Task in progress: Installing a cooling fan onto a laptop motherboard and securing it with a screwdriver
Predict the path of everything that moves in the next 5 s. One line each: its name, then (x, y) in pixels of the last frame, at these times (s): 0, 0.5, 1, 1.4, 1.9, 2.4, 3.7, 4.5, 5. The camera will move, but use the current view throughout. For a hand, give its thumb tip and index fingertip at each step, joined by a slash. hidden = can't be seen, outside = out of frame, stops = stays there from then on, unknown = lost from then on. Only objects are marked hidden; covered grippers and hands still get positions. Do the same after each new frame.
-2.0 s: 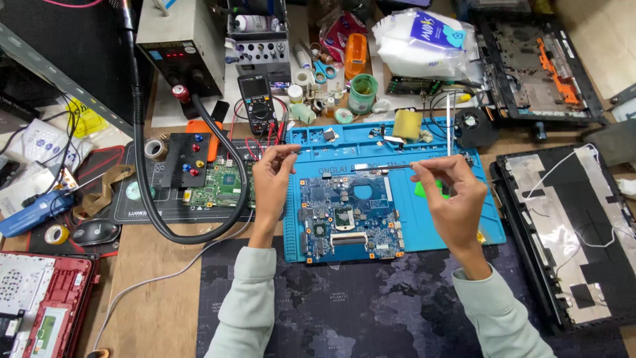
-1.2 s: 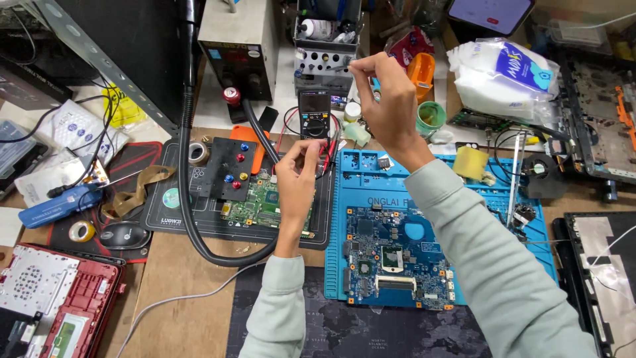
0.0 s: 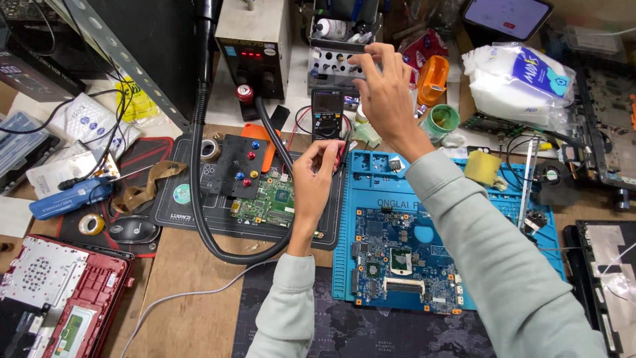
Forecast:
blue laptop motherboard: (405, 261) (405, 261) (405, 261) (407, 262) (409, 264) (405, 266) (400, 261) (393, 280) (393, 278)
left hand: (334, 144)/(346, 144) (375, 161)/(383, 161) (373, 213)/(376, 210) (364, 244)/(372, 231) (366, 252)/(376, 238) (362, 250)/(376, 240) (451, 338)/(458, 272) outside/(457, 301) (479, 317)/(466, 277)
right hand: (358, 80)/(353, 64) (421, 180)/(426, 185) (473, 246)/(467, 231) (475, 259)/(467, 242) (476, 258)/(471, 250) (469, 245)/(469, 247) (464, 204)/(462, 203) (472, 239)/(469, 241) (466, 245)/(463, 244)

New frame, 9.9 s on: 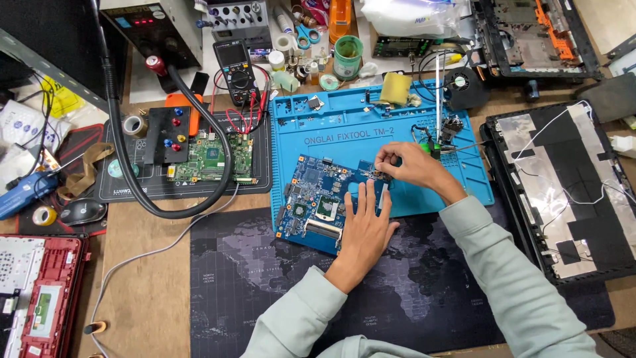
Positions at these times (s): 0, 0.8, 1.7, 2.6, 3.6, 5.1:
blue laptop motherboard: (332, 207) (333, 207) (334, 205) (324, 190) stops
black cooling fan with copper heat pipe: (463, 87) (463, 87) (463, 87) (463, 87) (469, 86) (522, 109)
left hand: (399, 222)/(386, 193) (365, 231)/(382, 213) (384, 224)/(391, 194) (379, 186)/(374, 168) (407, 179)/(399, 165) (408, 180)/(400, 164)
right hand: (378, 165)/(379, 168) (377, 166)/(379, 168) (383, 159)/(377, 157) (389, 167)/(382, 158) (453, 106)/(480, 87) (542, 120)/(529, 99)

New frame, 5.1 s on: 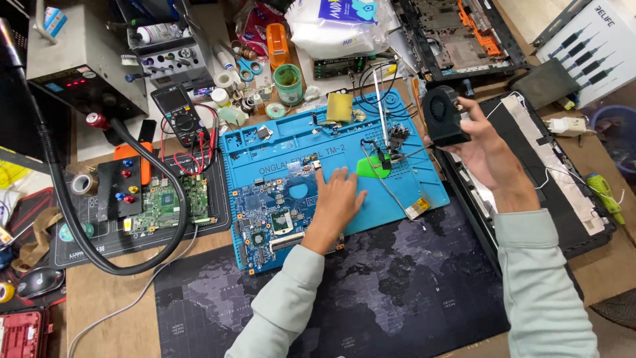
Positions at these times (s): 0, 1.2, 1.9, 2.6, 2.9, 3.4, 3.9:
black cooling fan with copper heat pipe: (443, 116) (309, 184) (300, 189) stops
left hand: (365, 193)/(355, 178) (254, 231)/(256, 217) (261, 243)/(257, 234) (259, 244)/(258, 234) (261, 244)/(260, 235) (259, 243)/(260, 235) (256, 238)/(259, 239)
right hand: (462, 124)/(451, 105) (325, 185)/(324, 158) (308, 195)/(312, 165) (307, 195)/(312, 167) (307, 195)/(312, 167) (308, 195)/(312, 167) (307, 190)/(309, 163)

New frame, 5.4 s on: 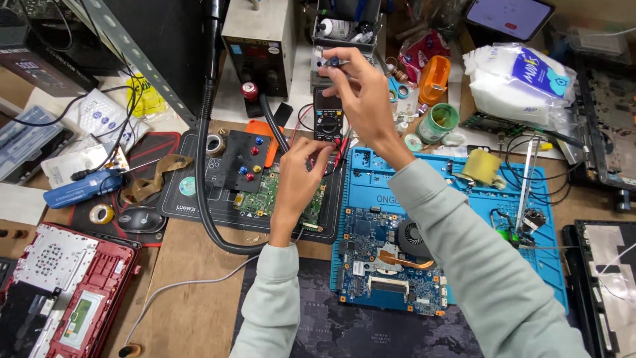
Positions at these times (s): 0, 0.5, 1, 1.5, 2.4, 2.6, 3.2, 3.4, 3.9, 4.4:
black screwdriver with blue cap: (333, 64) (421, 183) (457, 266) (470, 284) (451, 274) stops
left hand: (331, 148)/(336, 146) (366, 183)/(372, 172) (412, 257)/(420, 253) (402, 277)/(404, 272) stops
right hand: (329, 69)/(325, 60) (433, 189)/(421, 169) (450, 272)/(456, 239) (465, 285)/(498, 277) (449, 274)/(471, 267) (438, 277)/(465, 271) (443, 277)/(462, 274) (441, 274)/(466, 267) (451, 274)/(465, 269) (446, 277)/(467, 270)

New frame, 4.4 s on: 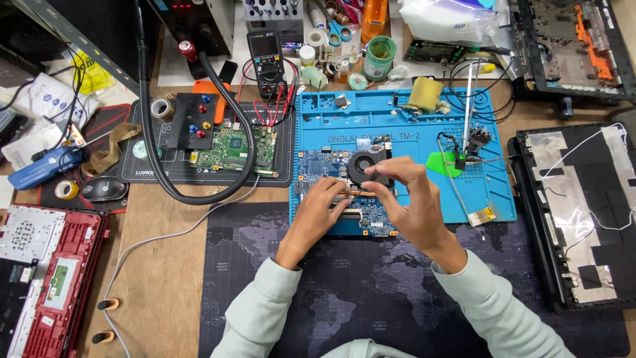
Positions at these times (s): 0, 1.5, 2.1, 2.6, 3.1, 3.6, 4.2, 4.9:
black screwdriver with blue cap: (369, 175) (384, 106) (385, 105) (382, 109) (395, 131) (420, 166) (419, 160) (363, 146)
left hand: (349, 200)/(350, 197) (328, 101)/(329, 99) (328, 101)/(327, 103) (317, 103)/(318, 103) (312, 157)/(319, 148) (319, 174)/(319, 168) (329, 180)/(329, 172) (333, 186)/(337, 182)
right hand: (369, 182)/(382, 168) (384, 112)/(397, 98) (385, 111)/(398, 98) (381, 116)/(396, 100) (387, 140)/(424, 123) (414, 168)/(465, 162) (410, 163)/(465, 156) (366, 152)/(374, 135)

